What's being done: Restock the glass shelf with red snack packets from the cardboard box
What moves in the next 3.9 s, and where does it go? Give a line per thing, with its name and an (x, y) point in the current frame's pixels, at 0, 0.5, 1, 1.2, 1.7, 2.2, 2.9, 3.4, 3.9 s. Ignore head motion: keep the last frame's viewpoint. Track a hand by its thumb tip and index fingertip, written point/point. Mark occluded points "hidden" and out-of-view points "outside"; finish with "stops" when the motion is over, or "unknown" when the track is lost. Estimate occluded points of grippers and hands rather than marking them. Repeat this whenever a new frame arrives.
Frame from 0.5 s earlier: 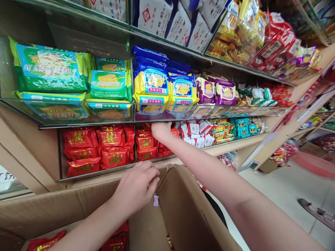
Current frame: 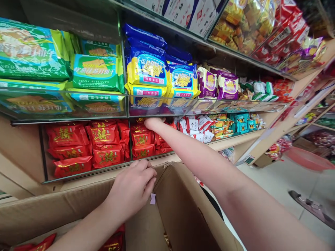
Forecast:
red snack packet with gold lettering: hidden hidden hidden hidden hidden hidden (171, 186) (172, 177) (170, 184)
left hand: (153, 177)/(156, 177) (152, 178)/(156, 179) (151, 177)/(155, 179) (152, 176)/(156, 178) (136, 218)/(141, 212) outside/(135, 241) (163, 175)/(161, 179) (158, 172)/(155, 180) (164, 174)/(157, 158)

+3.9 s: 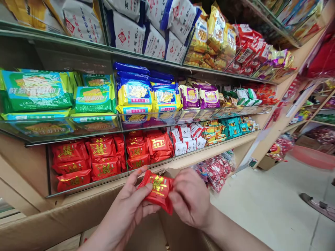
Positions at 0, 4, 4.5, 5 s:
left hand: (152, 180)/(149, 167) (140, 177)/(139, 182) stops
right hand: (172, 192)/(174, 191) (137, 127)/(138, 127) (136, 129)/(137, 129) (135, 130)/(137, 129)

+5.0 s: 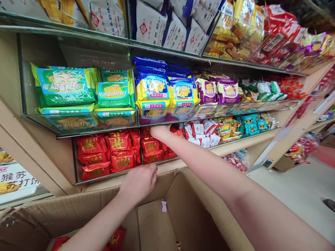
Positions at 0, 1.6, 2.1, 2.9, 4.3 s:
red snack packet with gold lettering: hidden (144, 237) (180, 176) (176, 181) (163, 138)
left hand: (155, 170)/(153, 176) (159, 164)/(161, 168) (176, 174)/(174, 173) (165, 166)/(167, 174) (144, 149)/(140, 162)
right hand: (147, 126)/(149, 125) outside/(139, 241) (187, 162)/(183, 168) (185, 166)/(186, 175) (168, 141)/(166, 138)

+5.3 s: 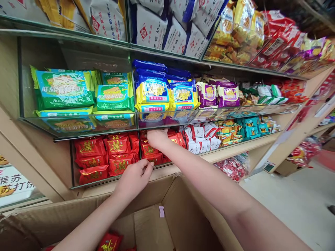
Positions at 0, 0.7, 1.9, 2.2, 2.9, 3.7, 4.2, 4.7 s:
red snack packet with gold lettering: (129, 249) hidden hidden hidden (161, 171) (173, 183) (170, 182) (156, 144)
left hand: (153, 164)/(148, 174) (154, 165)/(150, 175) (161, 168)/(157, 175) (160, 165)/(158, 173) (162, 164)/(155, 167) (163, 166)/(160, 175) (176, 176)/(173, 168) (158, 167)/(155, 158)

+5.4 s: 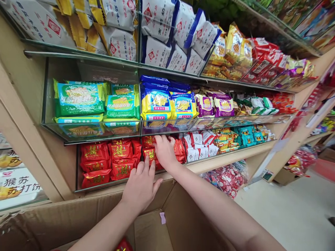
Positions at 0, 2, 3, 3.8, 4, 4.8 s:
red snack packet with gold lettering: (124, 246) hidden (169, 179) (170, 185) (163, 176) (159, 175)
left hand: (160, 178)/(155, 161) (162, 178)/(163, 179) (165, 172)/(162, 176) (157, 171)/(157, 173) (152, 164)/(150, 167) (153, 163)/(150, 170)
right hand: (157, 142)/(153, 138) outside/(137, 243) (175, 165)/(177, 173) (178, 168)/(177, 179) (178, 167)/(176, 175) (177, 150)/(182, 142)

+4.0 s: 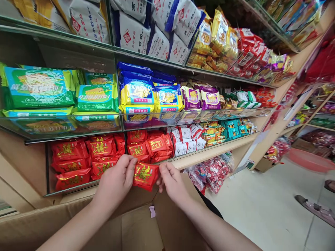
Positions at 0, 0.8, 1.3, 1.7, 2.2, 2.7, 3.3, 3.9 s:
red snack packet with gold lettering: (145, 175) (141, 174) (140, 171) (141, 173) (142, 146) (137, 146) (136, 140) (136, 140)
left hand: (134, 163)/(133, 166) (136, 162)/(133, 169) (133, 159)/(131, 165) (134, 160)/(133, 166) (133, 164)/(133, 165) (135, 171)/(138, 171) (141, 173)/(143, 169) (150, 164)/(146, 151)
right hand: (162, 165)/(161, 172) (164, 146)/(169, 138) (164, 151)/(165, 148) (142, 192)/(146, 176) (148, 155)/(148, 148) (144, 155)/(142, 149) (144, 140)/(140, 137) (141, 139)/(140, 136)

